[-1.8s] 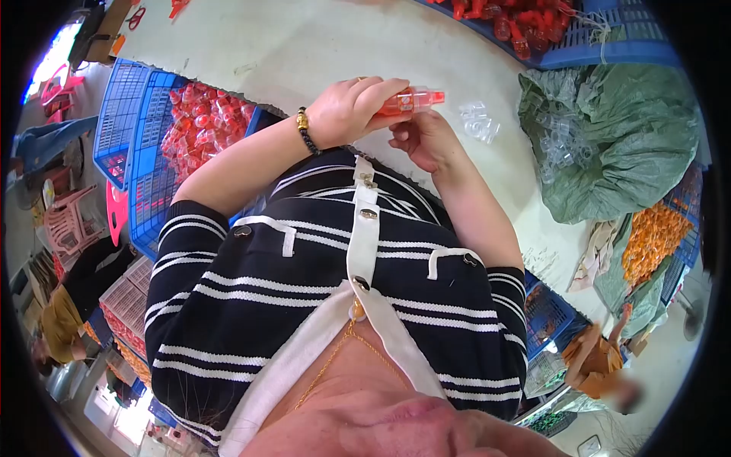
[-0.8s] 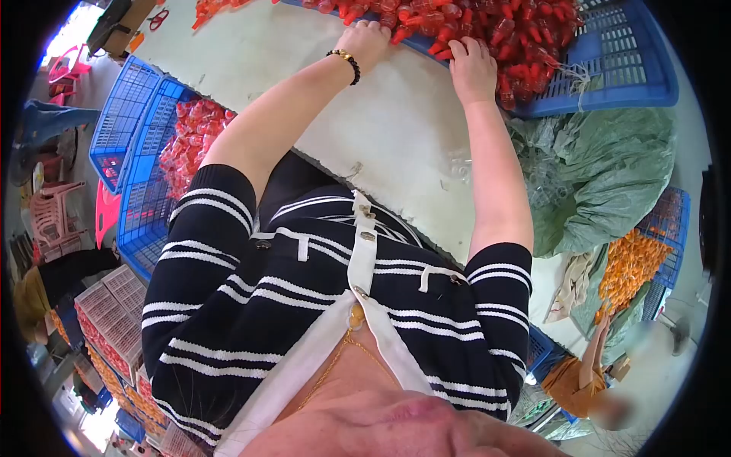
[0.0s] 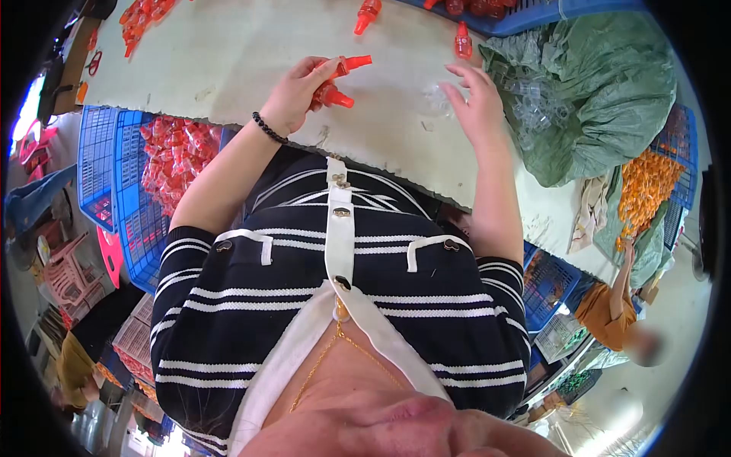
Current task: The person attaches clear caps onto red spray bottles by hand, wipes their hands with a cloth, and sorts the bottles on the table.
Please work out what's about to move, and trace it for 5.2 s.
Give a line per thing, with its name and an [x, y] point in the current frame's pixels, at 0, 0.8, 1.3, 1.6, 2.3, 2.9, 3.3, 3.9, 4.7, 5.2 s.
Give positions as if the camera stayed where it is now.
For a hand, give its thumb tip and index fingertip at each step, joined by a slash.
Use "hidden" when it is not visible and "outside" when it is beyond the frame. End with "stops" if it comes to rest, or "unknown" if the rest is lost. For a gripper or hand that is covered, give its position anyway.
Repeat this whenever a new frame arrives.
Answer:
red spray bottle: [345, 65] [367, 79] [351, 88] [357, 71] [345, 52] [329, 51] [343, 61] [173, 130] hidden hidden
red spray bottle: [331, 97] [347, 105] [354, 117] [349, 100] [356, 85] [342, 84] hidden hidden hidden hidden
red spray bottle: [367, 14] [367, 14] [367, 14] [367, 14] [367, 14] [367, 14] [367, 14] [367, 14] [377, 84] [359, 108]
red spray bottle: [463, 41] [463, 41] [463, 41] [463, 41] [463, 41] [463, 41] [463, 41] [465, 34] [401, 58] [373, 81]
clear plastic cap: hidden [386, 77] [372, 87] [375, 70] [366, 46] [353, 40] [370, 50] hidden hidden hidden
clear plastic cap: hidden hidden hidden hidden [397, 86] [364, 84] [352, 97] hidden hidden hidden
left hand: [336, 63]/[340, 70] [346, 65]/[362, 78] [363, 89]/[354, 76] [352, 71]/[350, 71] [341, 47]/[341, 53] [329, 46]/[325, 49] [347, 73]/[331, 49] [183, 125]/[166, 111] [387, 63]/[393, 60] [367, 78]/[373, 84]
right hand: [445, 86]/[449, 66] [403, 70]/[392, 58] [379, 88]/[376, 82] [443, 88]/[455, 75] [388, 99]/[394, 72] [358, 99]/[361, 72] [353, 99]/[352, 82] [456, 39]/[469, 27] [416, 63]/[424, 54] [427, 101]/[433, 83]

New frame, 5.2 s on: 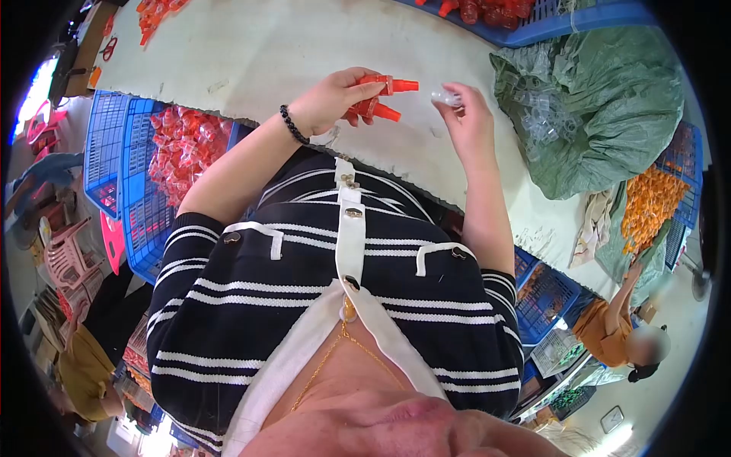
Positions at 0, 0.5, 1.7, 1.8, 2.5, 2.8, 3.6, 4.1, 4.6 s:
red spray bottle: [371, 110] [371, 119] [368, 85] [367, 82] [374, 85] hidden hidden hidden hidden
red spray bottle: [386, 85] [397, 94] [374, 52] [368, 51] [369, 49] [368, 87] hidden hidden hidden
clear plastic cap: [445, 98] [419, 96] [387, 45] [384, 42] [390, 40] [389, 78] hidden hidden hidden
clear plastic cap: hidden hidden [513, 85] [496, 91] [388, 87] hidden hidden hidden hidden
left hand: [381, 81]/[386, 88] [387, 83]/[390, 97] [363, 50]/[366, 61] [362, 48]/[366, 58] [374, 59]/[369, 54] [366, 103]/[364, 72] [194, 154]/[172, 146] [262, 139]/[248, 117] unknown
right hand: [438, 107]/[445, 90] [409, 106]/[415, 82] [505, 83]/[519, 77] [487, 90]/[502, 79] [373, 95]/[381, 77] [373, 93]/[358, 100] unknown

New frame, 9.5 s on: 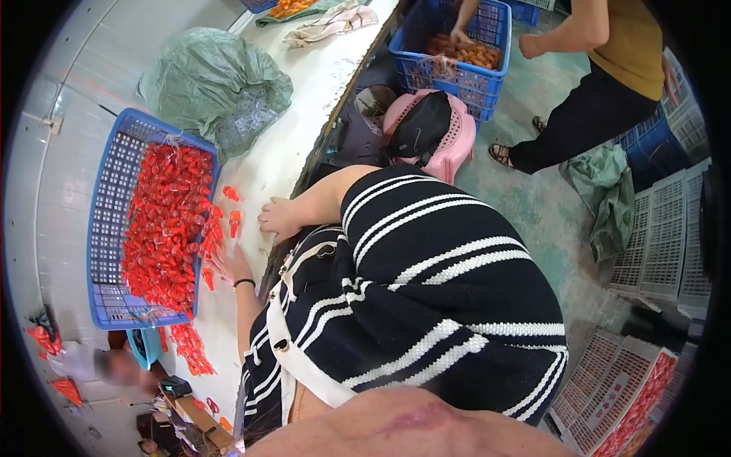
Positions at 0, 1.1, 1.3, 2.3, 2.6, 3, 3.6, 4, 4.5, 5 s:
right hand: [274, 240]/[269, 231] [260, 229]/[246, 222] [260, 229]/[246, 223] [257, 231]/[243, 227] [257, 232]/[243, 228] [256, 233]/[243, 228] [258, 235]/[243, 231] stops

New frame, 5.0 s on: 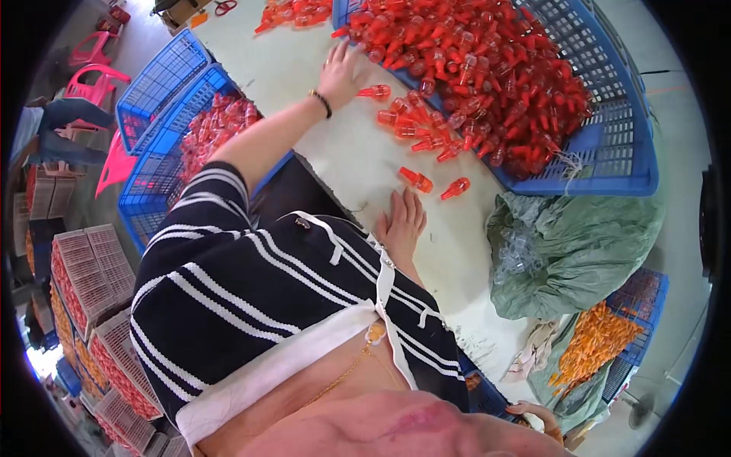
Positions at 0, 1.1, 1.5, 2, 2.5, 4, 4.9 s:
red spray bottle: [416, 179] [416, 179] [426, 185] [364, 161] [347, 120] [395, 158] [405, 169]
red spray bottle: hidden [380, 124] [387, 133] [342, 186] [340, 149] [394, 187] [394, 207]
clear plastic cap: hidden hidden hidden hidden [500, 234] [410, 196] [393, 200]
left hand: [369, 72]/[361, 46] [381, 135]/[388, 111] [391, 135]/[392, 117] [357, 163]/[364, 156] [338, 123]/[336, 118] [397, 162]/[394, 162] [402, 179]/[399, 156]
right hand: [384, 215]/[397, 194] [400, 210]/[412, 190] [419, 191]/[429, 180] [458, 225]/[474, 217] [495, 226]/[510, 225] [402, 199]/[418, 186] [398, 198]/[399, 192]

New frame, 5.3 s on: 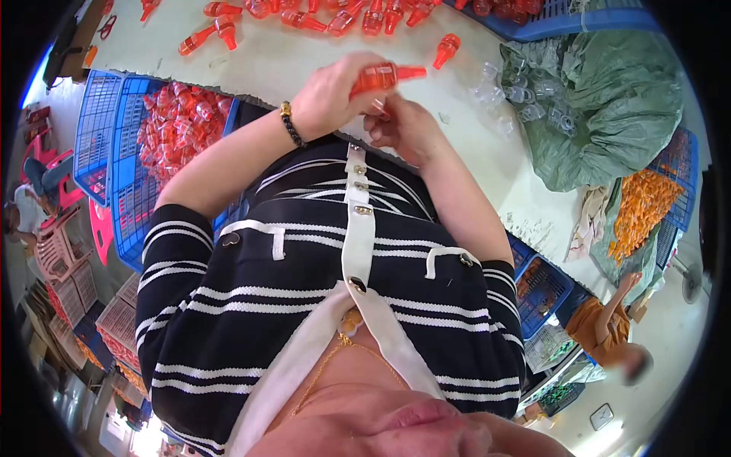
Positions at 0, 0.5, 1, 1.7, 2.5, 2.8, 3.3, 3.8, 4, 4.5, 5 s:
red spray bottle: [383, 77] [369, 56] [365, 70] [263, 82] hidden hidden hidden hidden hidden hidden hidden
red spray bottle: [379, 107] [355, 86] [348, 95] [247, 116] hidden hidden hidden hidden hidden hidden hidden
red spray bottle: [447, 49] [447, 49] [447, 49] [447, 49] [390, 72] [372, 76] [360, 100] [357, 110] [359, 109] [352, 76] [355, 74]
red spray bottle: hidden hidden hidden hidden [347, 31] [371, 51] [375, 70] [378, 81] [374, 75] [362, 44] [360, 42]
clear plastic cap: [383, 111] [368, 86] [360, 100] hidden hidden hidden hidden hidden hidden hidden hidden
clear plastic cap: hidden [490, 58] [385, 66] [280, 80] hidden hidden hidden hidden hidden hidden hidden
clear plastic cap: hidden hidden hidden hidden hidden hidden [428, 67] [397, 79] [399, 78] [374, 37] [374, 36]
left hand: [383, 98]/[384, 69] [347, 43]/[363, 59] [357, 52]/[367, 68] [260, 97]/[253, 72] [346, 50]/[345, 36] [354, 50]/[370, 54] [360, 57]/[371, 69] [365, 70]/[370, 85] [373, 83]/[370, 80] [344, 48]/[355, 52] [350, 41]/[357, 50]
right hand: [391, 84]/[368, 102] [474, 50]/[492, 41] [379, 81]/[382, 53] [396, 67]/[397, 52] [397, 75]/[404, 63] [419, 81]/[433, 64] [425, 64]/[439, 41] [392, 92]/[390, 66] [387, 92]/[389, 66] [490, 85]/[508, 76] [381, 90]/[389, 60]

